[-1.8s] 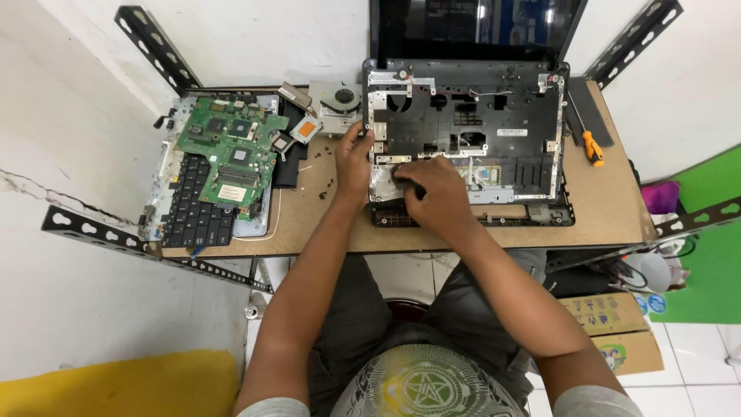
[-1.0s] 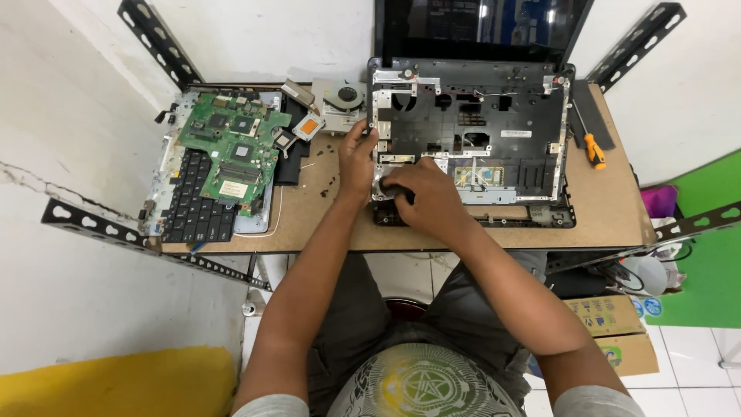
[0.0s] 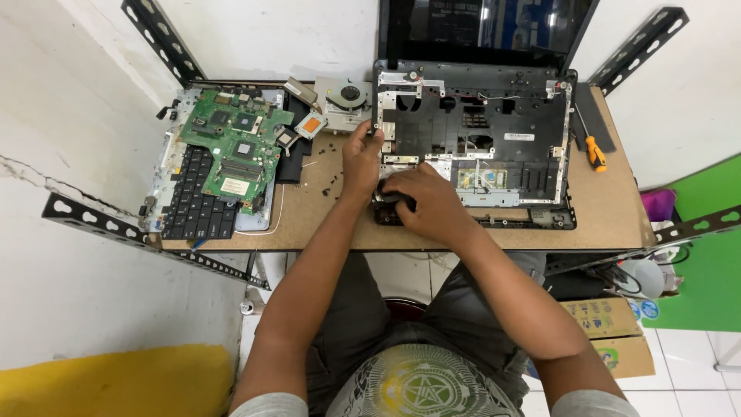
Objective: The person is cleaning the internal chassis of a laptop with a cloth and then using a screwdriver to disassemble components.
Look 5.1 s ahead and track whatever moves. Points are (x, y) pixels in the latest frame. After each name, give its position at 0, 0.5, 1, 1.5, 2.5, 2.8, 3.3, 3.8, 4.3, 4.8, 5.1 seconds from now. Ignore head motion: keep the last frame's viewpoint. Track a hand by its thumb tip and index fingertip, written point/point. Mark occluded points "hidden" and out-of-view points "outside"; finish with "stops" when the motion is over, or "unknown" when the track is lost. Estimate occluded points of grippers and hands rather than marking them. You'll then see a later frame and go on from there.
dark cleaning cloth: (397, 198) (397, 190) (402, 185) (394, 177) (411, 138) (412, 138) (411, 123) (399, 107) (423, 125) (410, 144) (398, 145)
left hand: (381, 130)/(387, 119) (382, 129)/(387, 117) (382, 129)/(385, 117) (363, 126)/(373, 115) (373, 126)/(382, 110) (384, 124)/(387, 108) (385, 129)/(388, 112) (389, 130)/(384, 115) (383, 132)/(385, 114) (366, 136)/(380, 122) (370, 129)/(388, 115)
right hand: (397, 201)/(382, 192) (398, 191)/(381, 180) (401, 186)/(385, 177) (396, 175)/(381, 168) (411, 142)/(395, 129) (408, 141)/(394, 129) (408, 122)/(392, 115) (399, 97)/(391, 92) (425, 120)/(412, 111) (409, 140)/(395, 130) (397, 148)/(388, 142)

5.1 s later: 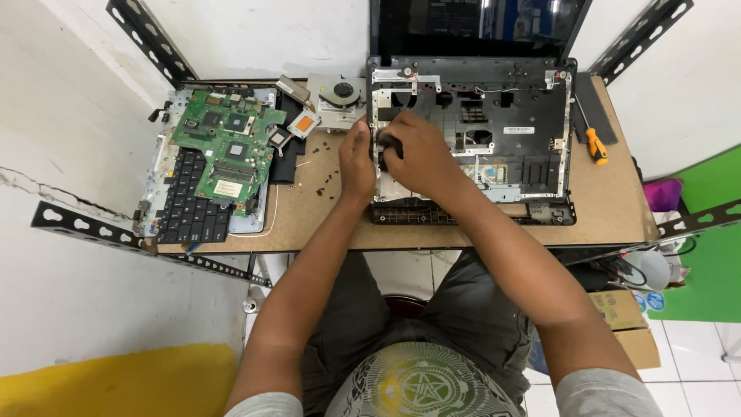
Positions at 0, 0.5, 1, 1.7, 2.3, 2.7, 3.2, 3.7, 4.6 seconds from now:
dark cleaning cloth: (391, 144) (393, 152) (417, 148) (433, 165) (417, 181) (391, 193) (467, 179) (462, 183) (445, 180)
left hand: (361, 127)/(380, 113) (359, 125)/(381, 109) (358, 127)/(375, 108) (384, 136)/(378, 105) (388, 132)/(382, 102) (382, 128)/(378, 107) stops
right hand: (390, 146)/(381, 141) (392, 155)/(379, 150) (419, 145)/(404, 135) (434, 162)/(422, 154) (414, 181)/(400, 170) (390, 196)/(378, 177) (463, 182)/(457, 172) (451, 206)/(459, 172) (439, 187)/(435, 173)

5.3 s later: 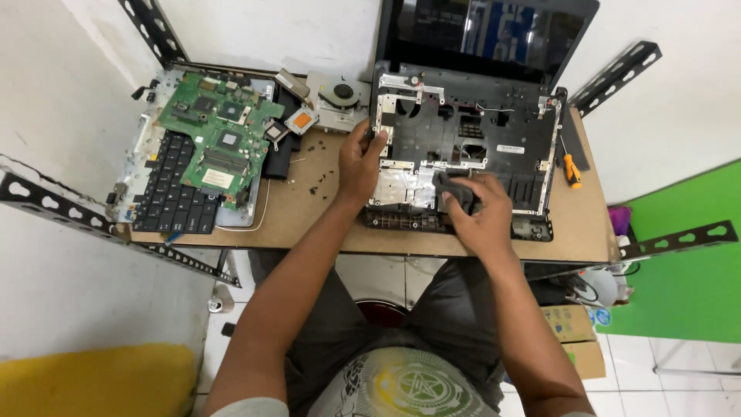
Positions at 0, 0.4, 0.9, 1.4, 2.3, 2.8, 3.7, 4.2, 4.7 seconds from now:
dark cleaning cloth: (456, 193) (455, 194) (452, 186) (450, 184) (452, 190) (448, 196) (382, 198) (435, 147) (447, 125)
left hand: (382, 125)/(382, 110) (387, 125)/(385, 106) (390, 130)/(387, 110) (391, 133)/(387, 112) (396, 134)/(390, 111) (398, 135)/(393, 112) (366, 130)/(375, 117) (393, 136)/(386, 113) (393, 136)/(387, 114)
right hand: (451, 193)/(452, 180) (449, 195)/(453, 178) (447, 185)/(448, 174) (454, 187)/(444, 177) (444, 194)/(444, 181) (440, 199)/(443, 186) (380, 200)/(380, 188) (428, 149)/(427, 135) (441, 125)/(441, 116)

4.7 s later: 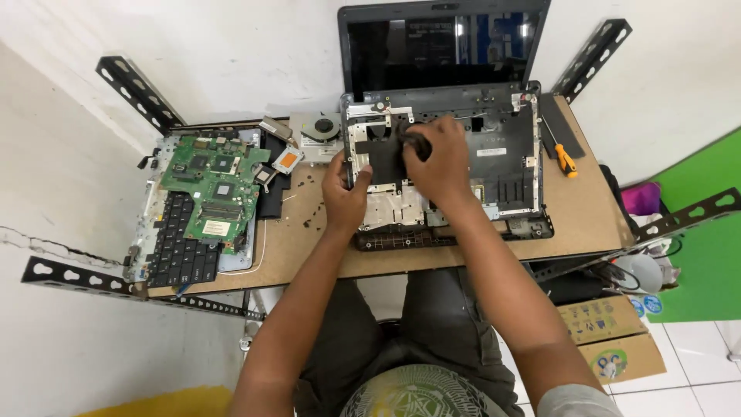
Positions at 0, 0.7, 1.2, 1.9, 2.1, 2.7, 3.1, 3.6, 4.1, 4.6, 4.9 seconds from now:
dark cleaning cloth: (416, 144) (412, 144) (400, 158) (414, 157) (418, 152) (389, 169) (394, 171) (413, 154) (413, 153) (483, 134) (570, 151)
left hand: (366, 164)/(357, 144) (365, 164)/(358, 144) (363, 161)/(358, 142) (363, 161)/(359, 143) (363, 161)/(358, 143) (339, 165)/(351, 149) (341, 165)/(352, 149) (350, 161)/(356, 146) (363, 160)/(360, 143) (365, 163)/(358, 142) (369, 163)/(354, 145)
right hand: (410, 145)/(408, 137) (412, 145)/(405, 138) (397, 161)/(392, 155) (410, 161)/(404, 152) (417, 154)/(410, 146) (385, 169)/(376, 160) (392, 173)/(388, 163) (410, 158)/(408, 149) (409, 155)/(404, 146) (479, 136)/(474, 124) (572, 160)/(578, 137)

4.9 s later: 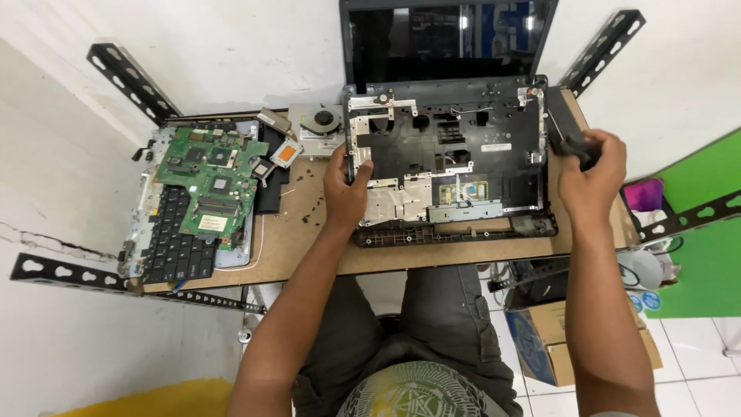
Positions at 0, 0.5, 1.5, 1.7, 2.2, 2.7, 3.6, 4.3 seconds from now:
dark cleaning cloth: (577, 148) (580, 183) hidden hidden hidden hidden (574, 196) (574, 196)
open laptop chassis with screen: (447, 146) (448, 146) (445, 145) (447, 147) (450, 160) (449, 167) (443, 178) (451, 174)
orange and black screwdriver: (557, 131) (557, 131) (557, 131) (557, 131) (557, 131) (557, 131) (557, 131) (570, 144)
left hand: (368, 159)/(354, 139) (369, 161)/(354, 140) (357, 161)/(340, 135) (348, 153)/(338, 128) (359, 159)/(357, 157) (360, 169)/(359, 164) (353, 167)/(352, 158) (372, 125)/(374, 124)
right hand: (578, 158)/(586, 134) (562, 182)/(564, 172) (544, 144)/(552, 121) (548, 144)/(555, 123) (548, 149)/(550, 138) (533, 157)/(538, 152) (489, 153)/(494, 143) (562, 156)/(573, 145)

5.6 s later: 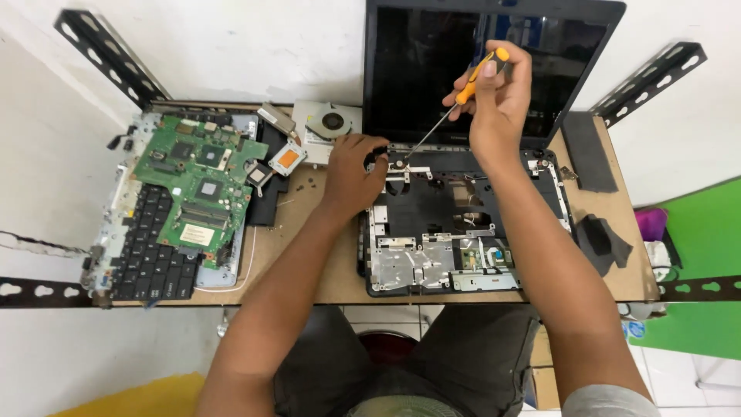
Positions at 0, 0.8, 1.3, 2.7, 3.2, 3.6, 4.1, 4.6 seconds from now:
orange and black screwdriver: (468, 93) (437, 91) (428, 97) (433, 99) (419, 99) stops
right hand: (489, 64)/(486, 49) (436, 78)/(437, 53) (428, 89)/(428, 63) (431, 92)/(435, 53) (405, 108)/(428, 85) (404, 110)/(406, 86) (409, 104)/(410, 76) (407, 107)/(410, 89)

